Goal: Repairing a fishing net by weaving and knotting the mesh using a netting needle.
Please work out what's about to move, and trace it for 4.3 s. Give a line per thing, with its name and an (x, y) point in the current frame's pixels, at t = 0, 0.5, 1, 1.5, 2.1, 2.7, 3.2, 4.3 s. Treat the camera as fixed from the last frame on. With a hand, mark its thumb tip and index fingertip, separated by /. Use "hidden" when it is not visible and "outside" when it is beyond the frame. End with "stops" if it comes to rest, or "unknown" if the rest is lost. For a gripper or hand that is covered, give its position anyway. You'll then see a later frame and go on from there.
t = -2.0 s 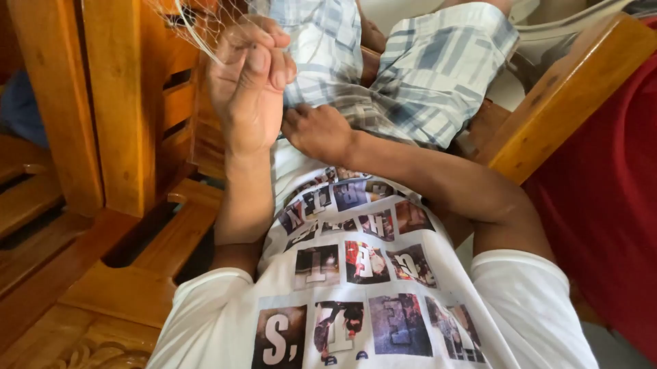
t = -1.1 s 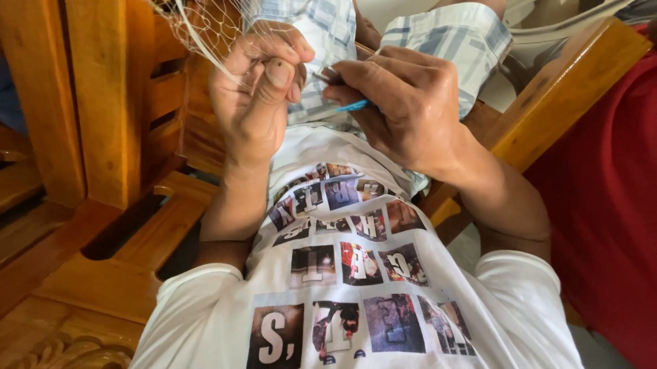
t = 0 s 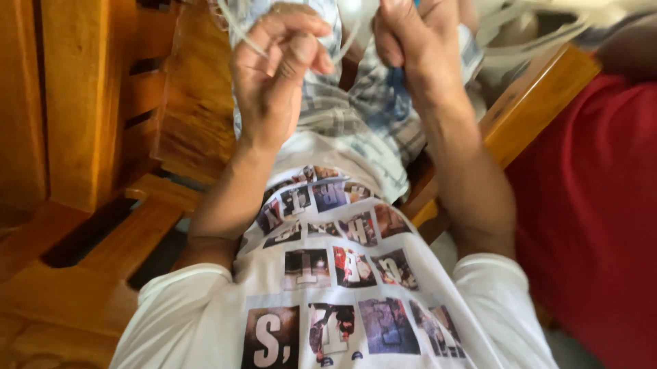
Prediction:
fishing net with white edge cord: (241, 29) (195, 9) (215, 15) (229, 30) (222, 33) (242, 41) (240, 45) (246, 36)
blue netting needle: (413, 4) outside (352, 5) (351, 18) outside (327, 78) (310, 95) (350, 18)
blue-handled scissors: (396, 90) (385, 54) (336, 75) (344, 85) (354, 27) (299, 51) (288, 62) (346, 97)
left hand: (310, 41)/(319, 33) (231, 14)/outside (263, 36)/(252, 29) (238, 30)/(234, 31) (249, 53)/(258, 21) (267, 76)/(290, 46) (262, 79)/(285, 53) (252, 43)/(248, 31)
right hand: outside/(397, 40) outside (292, 21)/(286, 22) (299, 43)/(300, 33) outside/(352, 6) (296, 57)/(298, 39) (291, 60)/(298, 40) (307, 19)/(339, 62)

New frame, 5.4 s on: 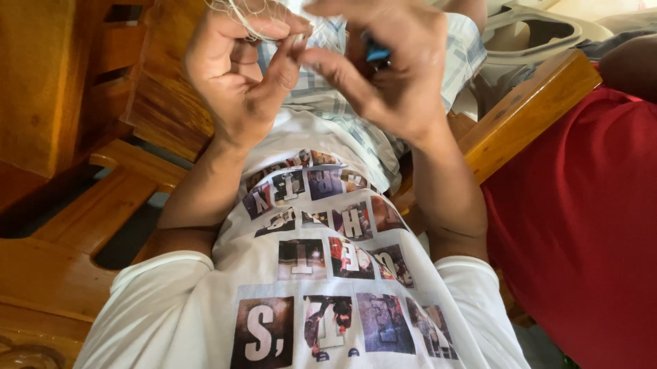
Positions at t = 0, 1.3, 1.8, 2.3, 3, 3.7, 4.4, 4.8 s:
fishing net with white edge cord: (246, 16) (241, 17) (239, 13) (251, 16) (243, 7) outside outside (179, 4)
blue netting needle: (377, 53) (372, 64) (378, 66) (374, 68) (363, 49) outside outside outside
blue-handled scissors: (374, 66) (344, 86) (318, 54) (317, 53) (271, 86) (247, 103) (278, 108) (278, 108)
left hand: (296, 55)/(279, 32) (286, 38)/(256, 28) (286, 41)/(259, 22) (293, 49)/(273, 29) (279, 27)/(256, 10) outside outside outside
right hand: (302, 60)/(311, 18) (303, 73)/(310, 42) (307, 76)/(315, 58) (304, 76)/(321, 55) (319, 20)/(325, 20) (243, 101)/(235, 101) outside outside

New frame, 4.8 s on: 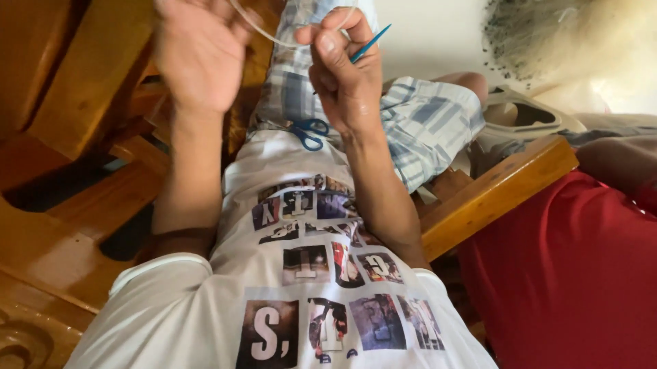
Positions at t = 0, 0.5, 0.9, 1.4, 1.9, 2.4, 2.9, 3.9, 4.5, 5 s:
fishing net with white edge cord: (269, 34) (282, 35) (294, 27) (317, 38) (326, 44) (336, 54) (351, 57) (372, 56) (379, 56) (387, 44)
blue netting needle: (368, 46) (388, 55) (405, 54) (414, 53) (434, 51) (422, 58) (420, 60) (439, 59) (444, 59) (454, 60)
left hand: (181, 12)/outside (292, 49)/(292, 40) (305, 40)/(288, 28) (317, 38)/(297, 20) (328, 46)/outside (335, 44)/(309, 12) (332, 41)/(338, 33) (357, 37)/(357, 12) (372, 25)/(375, 27) (398, 52)/(394, 30)
right hand: (321, 40)/(327, 31) (343, 46)/(354, 50) (354, 53)/(372, 53) (364, 50)/(383, 52) (397, 46)/(407, 54) (390, 47)/(400, 60) (391, 47)/(383, 65) (407, 48)/(413, 59) (417, 46)/(404, 57) (426, 42)/(411, 53)

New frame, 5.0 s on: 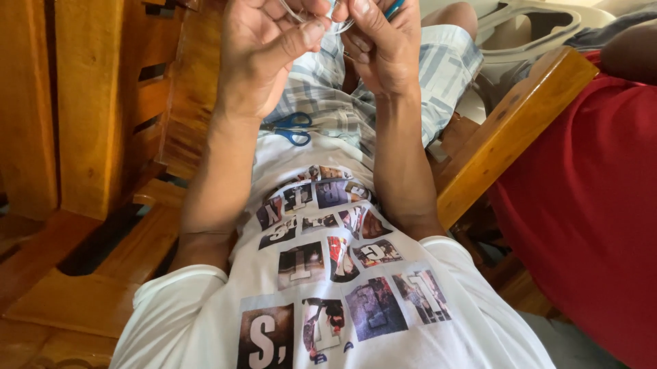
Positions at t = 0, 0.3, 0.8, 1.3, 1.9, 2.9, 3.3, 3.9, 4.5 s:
fishing net with white edge cord: (313, 21) (323, 33) (253, 22) (236, 15) (243, 22) (289, 41) (243, 42) (226, 41) (234, 43)
blue netting needle: (393, 9) (401, 5) (398, 5) outside outside (392, 37) (383, 58) (443, 32) (428, 43)
left hand: (322, 27)/(311, 5) outside (287, 30)/(289, 19) (261, 27)/(269, 18) (315, 54)/(289, 32) (356, 62)/(330, 39) (317, 61)/(287, 44) (293, 61)/(265, 43) (306, 66)/(280, 52)
right hand: (355, 2)/(348, 18) (360, 0)/(355, 19) outside/(352, 9) (370, 1)/(382, 18) outside outside/(489, 36) (339, 48)/(348, 52) (370, 33)/(379, 30) (353, 78)/(365, 8)

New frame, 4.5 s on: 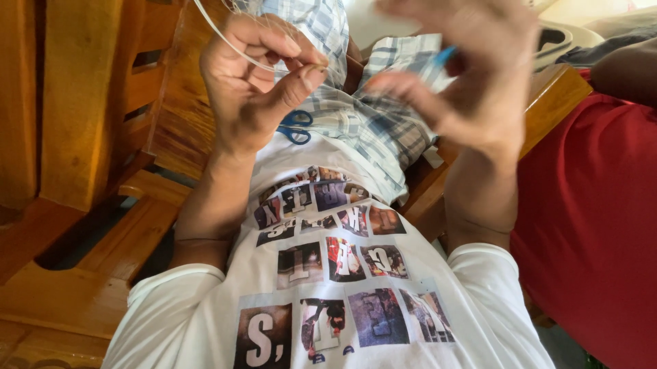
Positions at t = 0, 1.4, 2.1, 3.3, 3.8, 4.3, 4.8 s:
fishing net with white edge cord: (246, 41) (254, 34) (241, 48) (218, 52) (211, 47) (210, 66) (233, 83)
blue netting needle: (443, 56) (367, 81) (309, 67) (296, 98) (320, 85) (403, 154) (364, 121)
left hand: (318, 70)/(293, 53) (290, 63)/(288, 54) (298, 83)/(297, 74) (274, 97)/(287, 83) (269, 87)/(279, 75) (275, 99)/(288, 95) (299, 119)/(303, 116)
right hand: (367, 85)/(383, 17) (319, 57)/(323, 58) (332, 50)/(334, 56) (293, 115)/(322, 92) (331, 131)/(334, 132) (361, 150)/(357, 147) (331, 136)/(325, 137)

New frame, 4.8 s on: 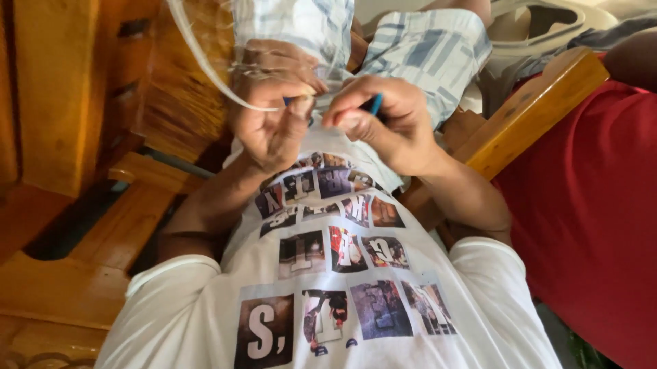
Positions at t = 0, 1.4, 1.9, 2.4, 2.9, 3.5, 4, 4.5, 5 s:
fishing net with white edge cord: (231, 56) (166, 24) (179, 34) (169, 32) (167, 36) (166, 22) (209, 36) (214, 43) (221, 48)
blue netting needle: (376, 104) (264, 80) (271, 100) (284, 294) (314, 178) (355, 18) (359, 20) (335, 56) (312, 89)
left hand: (304, 99)/(308, 96) (237, 79)/(242, 103) (250, 89)/(260, 107) (235, 111)/(264, 125) (252, 80)/(243, 100) (282, 84)/(228, 66) (297, 79)/(261, 70) (308, 78)/(273, 61) (313, 95)/(275, 77)
right hand: (338, 119)/(332, 120) (281, 73)/(290, 64) (294, 91)/(298, 80) (290, 248)/(278, 282) (299, 150)/(284, 139) (297, 48)/(299, 45) (316, 38)/(317, 44) (354, 66)/(341, 34) (327, 77)/(329, 64)

